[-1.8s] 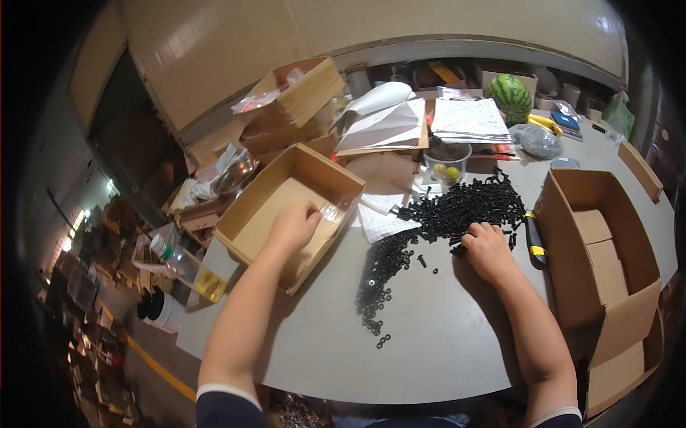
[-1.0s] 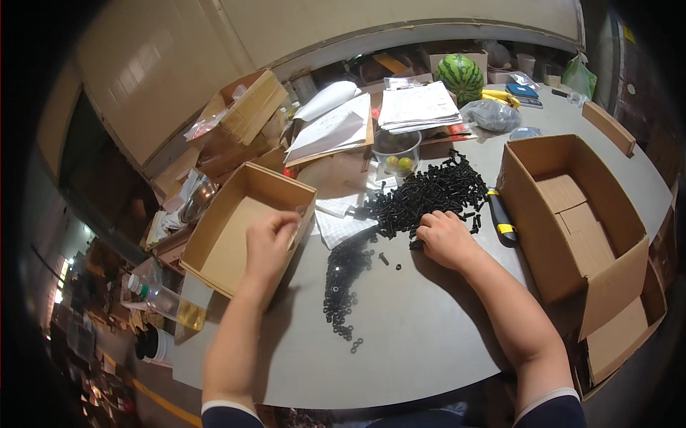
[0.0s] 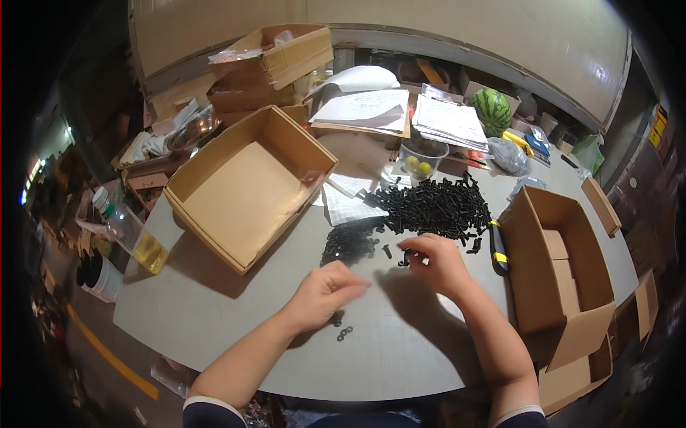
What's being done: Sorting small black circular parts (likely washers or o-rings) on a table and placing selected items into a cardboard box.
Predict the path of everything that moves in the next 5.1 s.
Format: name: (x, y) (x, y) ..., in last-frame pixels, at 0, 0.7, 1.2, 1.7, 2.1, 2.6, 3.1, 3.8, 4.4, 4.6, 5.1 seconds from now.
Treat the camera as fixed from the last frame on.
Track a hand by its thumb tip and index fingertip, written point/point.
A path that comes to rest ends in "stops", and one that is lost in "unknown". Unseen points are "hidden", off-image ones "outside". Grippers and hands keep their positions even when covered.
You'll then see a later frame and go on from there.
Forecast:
small clear plastic bag: (359, 287) (360, 301) (352, 288) (357, 287) (354, 287) (360, 296) (354, 295) hidden hidden hidden hidden
small clear plastic bag: hidden hidden hidden hidden hidden hidden hidden hidden hidden (299, 180) (344, 256)
small bunch of black washers: hidden hidden (376, 255) (378, 278) (379, 283) hidden hidden hidden hidden hidden hidden
left hand: (363, 291)/(360, 292) (380, 313)/(368, 309) (372, 297)/(349, 292) (374, 298)/(358, 298) (375, 296)/(359, 297) (373, 317)/(374, 301) (361, 292)/(361, 288) (180, 372)/(180, 373) (300, 182)/(294, 168) (302, 172)/(296, 169) (326, 254)/(340, 246)
right hand: (414, 262)/(402, 248) (379, 275)/(375, 263) (386, 263)/(383, 259) (382, 279)/(381, 273) (389, 282)/(384, 275) (368, 306)/(366, 296) (373, 297)/(375, 291) (419, 238)/(417, 235) (413, 244)/(414, 243) (415, 243)/(414, 241) (413, 255)/(413, 256)

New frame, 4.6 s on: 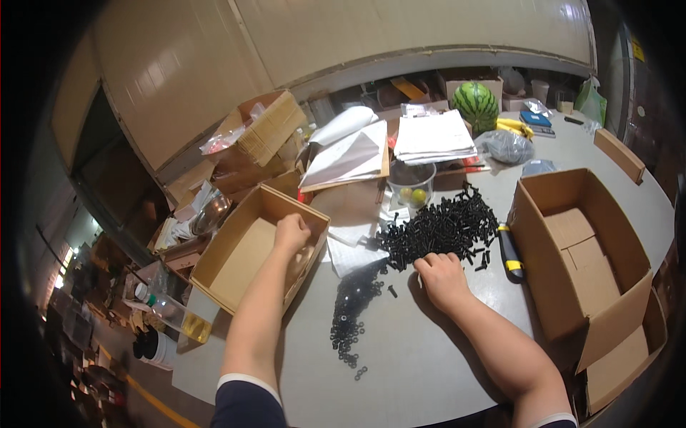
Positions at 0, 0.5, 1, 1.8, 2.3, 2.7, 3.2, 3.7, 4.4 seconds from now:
small clear plastic bag: (309, 240) (347, 306) (354, 328) (371, 337) (364, 336) (355, 331) (339, 332) (347, 328) (353, 337)
left hand: (309, 232)/(303, 230) (330, 307)/(341, 298) (353, 323)/(349, 325) (377, 349)/(379, 345) (377, 340)/(372, 344) (374, 333)/(363, 334) (323, 305)/(343, 320) (366, 329)/(357, 328) (375, 350)/(371, 334)
right hand: (424, 273)/(422, 271) (424, 285)/(425, 286) (432, 285)/(433, 287) (381, 330)/(371, 319) (402, 286)/(397, 279) (403, 280)/(396, 271) (398, 281)/(393, 276) (393, 290)/(391, 280) (365, 340)/(355, 335)

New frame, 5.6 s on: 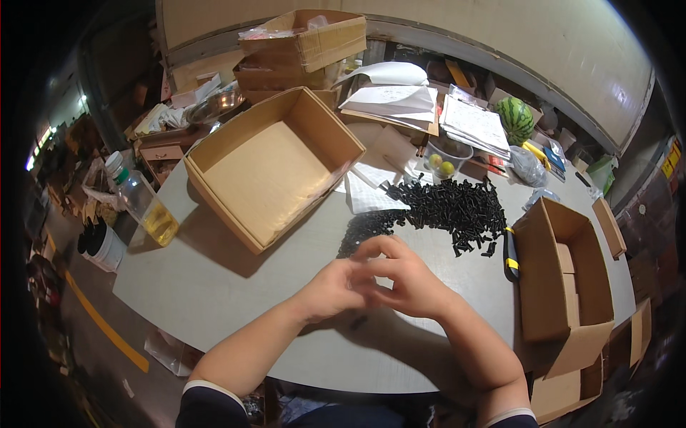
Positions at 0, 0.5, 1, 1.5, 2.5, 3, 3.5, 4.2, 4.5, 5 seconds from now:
small clear plastic bag: (367, 280) (367, 272) (231, 341) hidden hidden hidden hidden hidden hidden hidden
small clear plastic bag: hidden hidden hidden hidden (301, 178) (311, 196) (353, 247) (365, 262) (364, 269) (367, 268)
small bunch of black screws: hidden hidden hidden hidden (451, 243) (450, 241) (457, 242) (443, 245) (436, 247) (421, 250)
left hand: (377, 300)/(381, 277) (364, 257)/(364, 262) (216, 321)/(222, 329) (253, 263)/(253, 246) (299, 180)/(284, 182) (315, 186)/(308, 187) (350, 242)/(349, 240) (369, 256)/(365, 254) (366, 262)/(361, 260) (371, 260)/(368, 261)
right hand: (365, 284)/(362, 273) (375, 266)/(378, 260) (420, 237)/(420, 232) (433, 262)/(428, 258) (464, 240)/(456, 236) (462, 239)/(458, 238) (475, 235)/(469, 228) (461, 243)/(459, 239) (461, 246)/(458, 240) (425, 257)/(417, 239)

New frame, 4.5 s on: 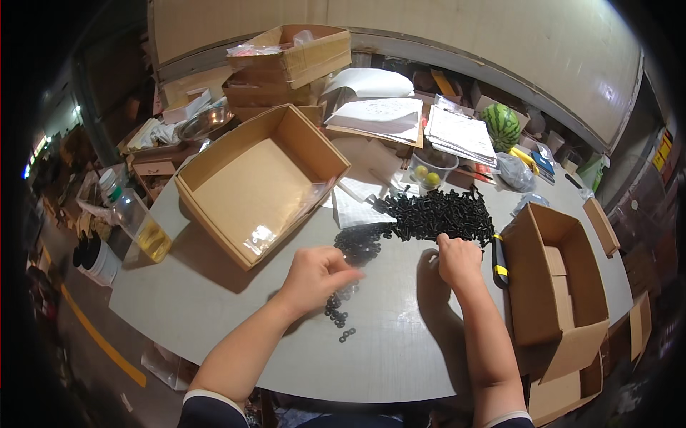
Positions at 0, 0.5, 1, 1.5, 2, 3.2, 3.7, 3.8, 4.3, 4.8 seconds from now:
small clear plastic bag: (352, 282) (354, 282) (365, 285) (363, 285) (351, 276) (361, 282) (366, 280) (365, 282) (290, 309) hidden
small bunch of black screws: (423, 258) (408, 262) (385, 265) hidden hidden hidden hidden hidden hidden hidden
left hand: (354, 275)/(349, 274) (358, 274)/(356, 275) (371, 294)/(364, 293) (383, 298)/(385, 285) (369, 271)/(352, 274) (377, 303)/(379, 280) (366, 268)/(366, 272) (366, 268)/(365, 276) (278, 286)/(281, 291) (203, 322)/(198, 314)
right hand: (449, 255)/(446, 250) (412, 268)/(404, 251) (388, 270)/(382, 250) (367, 281)/(363, 268) (382, 262)/(374, 242) (368, 279)/(364, 267) (371, 275)/(376, 272) (370, 276)/(375, 275) (423, 245)/(424, 242) (437, 239)/(431, 233)

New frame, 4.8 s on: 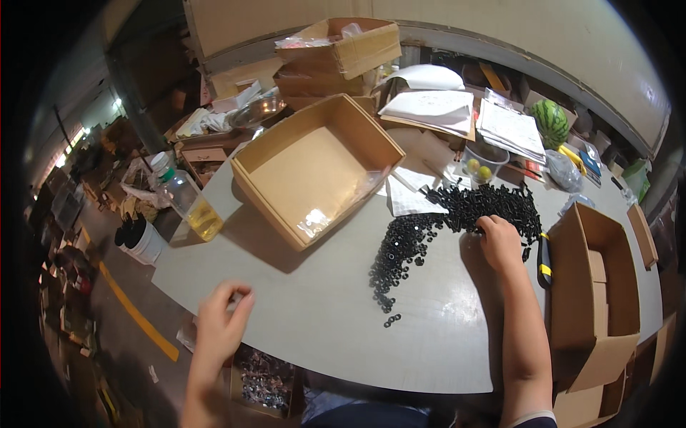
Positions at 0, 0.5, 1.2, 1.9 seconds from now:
left hand: (249, 299)/(245, 291) (318, 223)/(322, 209) (304, 216)/(309, 211) (384, 226)/(386, 215)

